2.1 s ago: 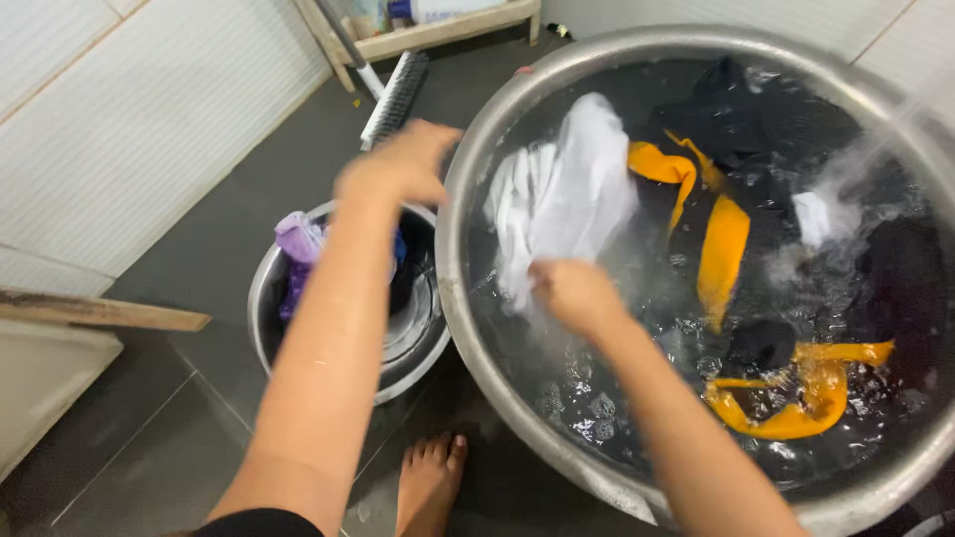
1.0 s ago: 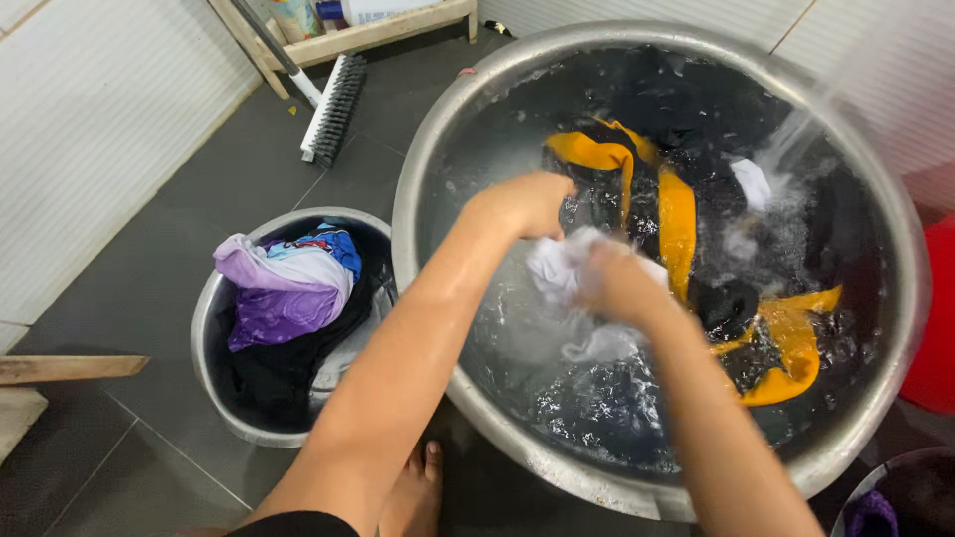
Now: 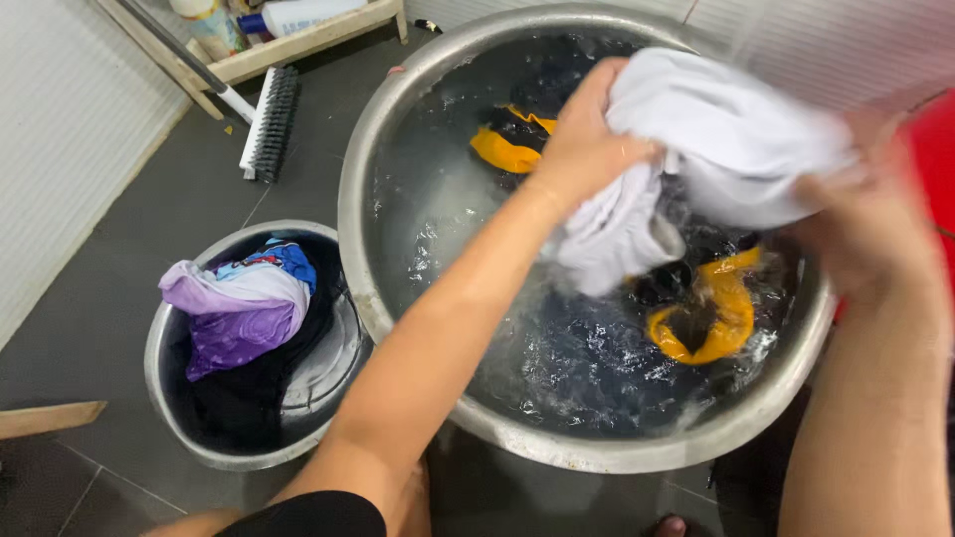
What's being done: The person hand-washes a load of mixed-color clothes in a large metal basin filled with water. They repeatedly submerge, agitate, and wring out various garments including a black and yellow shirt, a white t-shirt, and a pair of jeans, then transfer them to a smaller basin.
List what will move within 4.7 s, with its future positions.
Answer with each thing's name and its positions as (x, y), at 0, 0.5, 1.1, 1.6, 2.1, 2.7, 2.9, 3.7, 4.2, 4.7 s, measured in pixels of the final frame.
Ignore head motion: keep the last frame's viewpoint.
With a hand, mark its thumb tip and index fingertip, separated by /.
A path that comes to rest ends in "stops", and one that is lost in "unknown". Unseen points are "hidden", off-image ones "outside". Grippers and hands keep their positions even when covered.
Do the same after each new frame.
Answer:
white t-shirt with black print: (686, 149) (694, 176) (574, 280) (604, 313) (600, 287) (213, 262) (271, 325) stops
black garment with white patches: (575, 75) (575, 75) (575, 75) (575, 75) (575, 75) (575, 75) (629, 138) (745, 104) (595, 201) (598, 184)
left hand: (654, 150)/(647, 78) (640, 165)/(641, 87) (637, 158)/(694, 182) (634, 307)/(656, 298) (645, 272)/(625, 245) (218, 250)/(199, 222) (266, 251)/(269, 220) (650, 149)/(659, 117) (544, 247)/(574, 200) (565, 155)/(578, 133)
right hand: (820, 159)/(804, 118) (763, 180)/(678, 155) (570, 304)/(573, 286) (526, 364)/(517, 356) (523, 350)/(511, 333) (630, 210)/(683, 157) (626, 226)/(652, 206) (820, 83)/(875, 4) (578, 265)/(581, 220) (640, 169)/(680, 142)

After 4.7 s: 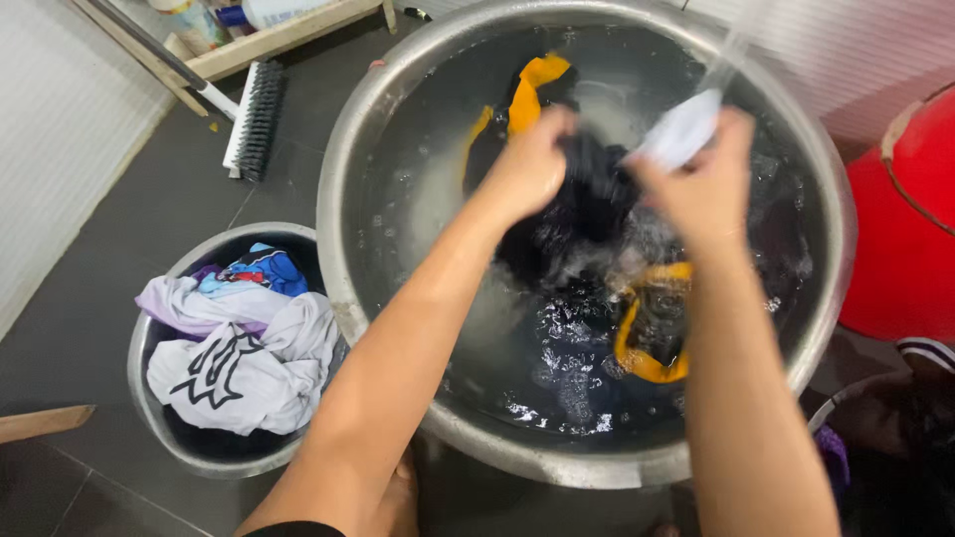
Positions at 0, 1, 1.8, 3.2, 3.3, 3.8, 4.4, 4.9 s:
black garment with white patches: (589, 194) (571, 184) (678, 272) (482, 231) (432, 228) (213, 315) stops
left hand: (560, 151)/(573, 126) (580, 146)/(607, 156) (672, 248)/(670, 181) (524, 204)/(557, 130) (421, 203)/(438, 135) (259, 247)/(265, 208) (523, 228)/(551, 209) (592, 235)/(602, 215)
right hand: (640, 165)/(682, 133) (607, 151)/(624, 116) (716, 179)/(655, 159) (499, 277)/(486, 217) (465, 288)/(468, 182) (435, 244)/(421, 153) (499, 303)/(513, 277) (656, 244)/(663, 220)

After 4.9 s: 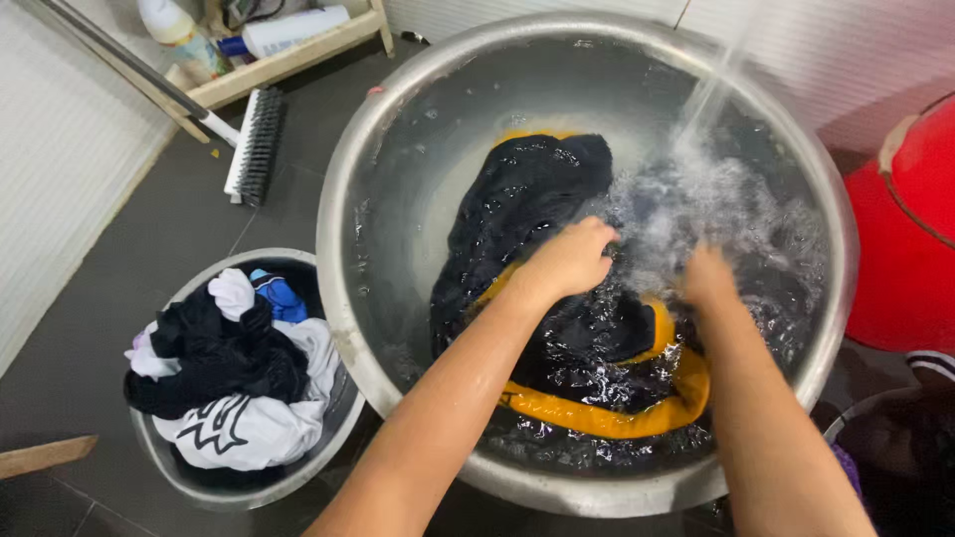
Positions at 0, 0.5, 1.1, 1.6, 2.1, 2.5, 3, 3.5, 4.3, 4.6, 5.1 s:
blue denim shorts: (701, 298) (679, 295) (621, 220) (569, 194) (559, 196) (574, 189) (621, 211) (620, 249) (572, 337) (580, 343) (701, 189)
left hand: (604, 257)/(613, 236) (628, 287)/(627, 221) (634, 105)/(620, 127) (588, 142)/(563, 126) (552, 243)/(528, 214) (618, 168)/(618, 157) (694, 74)/(680, 81) (555, 120)/(539, 114) (529, 341)/(525, 283) (510, 348)/(501, 299) (583, 138)/(604, 129)
right hand: (667, 265)/(674, 239) (690, 248)/(684, 242) outside unknown

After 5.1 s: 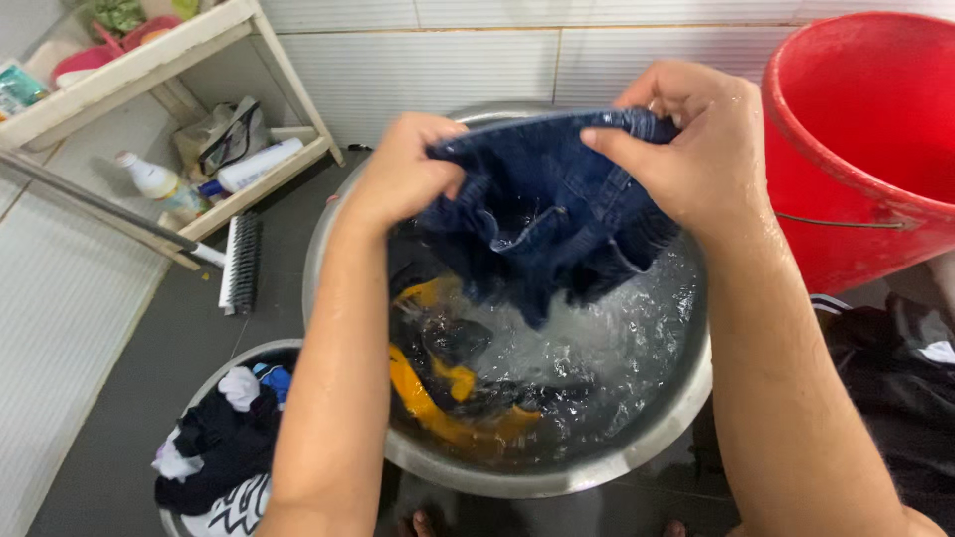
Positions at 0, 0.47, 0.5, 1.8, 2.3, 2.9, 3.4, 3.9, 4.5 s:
blue denim shorts: (545, 201) (552, 270) (553, 269) (582, 232) (590, 202) (604, 246) (560, 240) (533, 297) (212, 359)
left hand: (456, 187)/(470, 176) (536, 278)/(523, 245) (537, 288)/(523, 252) (597, 228)/(548, 141) (576, 265)/(489, 203) (557, 223)/(562, 215) (492, 185)/(517, 174) (496, 257)/(510, 259) (164, 345)/(155, 315)
right hand: (592, 135)/(616, 127) (577, 234)/(585, 218) (578, 252)/(586, 228) (590, 197)/(608, 159) (649, 169)/(660, 137) (592, 220)/(574, 218) (599, 187)/(602, 177) (565, 233)/(572, 226) (475, 288)/(463, 234)

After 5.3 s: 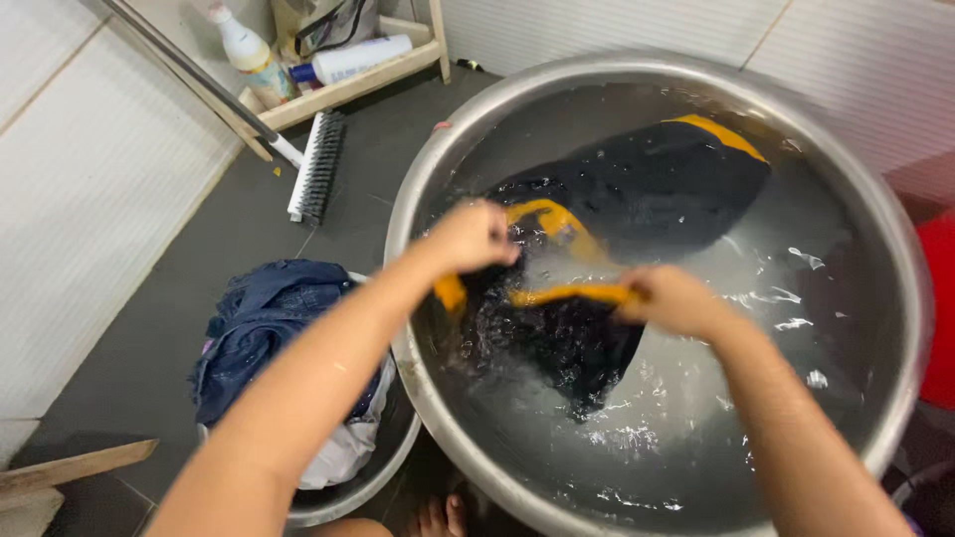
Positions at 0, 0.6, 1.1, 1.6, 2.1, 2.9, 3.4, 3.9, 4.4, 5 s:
black and yellow garment: (575, 276) (752, 164) (632, 265) (625, 269) (683, 260) (685, 273) (686, 240) (697, 283) (696, 291) (660, 274)
left hand: (512, 257)/(499, 244) (739, 48)/(727, 8) (553, 253)/(563, 206) (625, 242)/(618, 220) (625, 141)/(615, 124) (657, 158)/(657, 163) (602, 158)/(581, 125) (668, 277)/(643, 275) (759, 216)/(710, 144) (654, 144)/(650, 140)
right hand: (613, 321)/(613, 292) (872, 110)/(810, 137) (730, 264)/(763, 281) (636, 266)/(634, 227) (743, 219)/(739, 223) (739, 304)/(777, 272) (796, 230)/(793, 185) (759, 234)/(771, 189) (686, 247)/(675, 217) (679, 309)/(692, 269)

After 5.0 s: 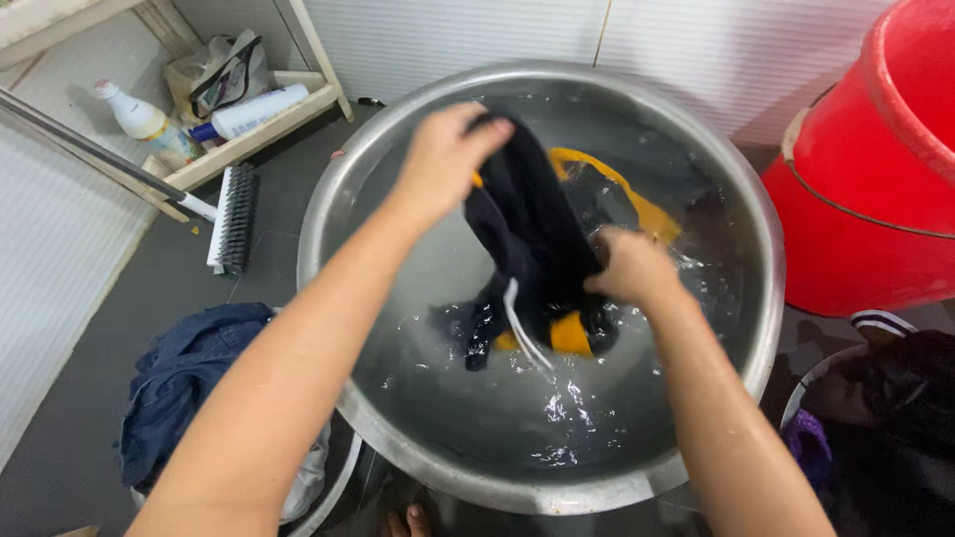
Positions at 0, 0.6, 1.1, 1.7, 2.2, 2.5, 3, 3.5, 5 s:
black and yellow garment: (545, 246) (541, 261) (537, 281) hidden hidden hidden hidden hidden hidden
left hand: (508, 131)/(508, 129) (448, 266)/(460, 250) (443, 239)/(443, 242) unknown
right hand: (587, 277)/(591, 238) (599, 262)/(599, 225) (656, 281)/(648, 272) unknown

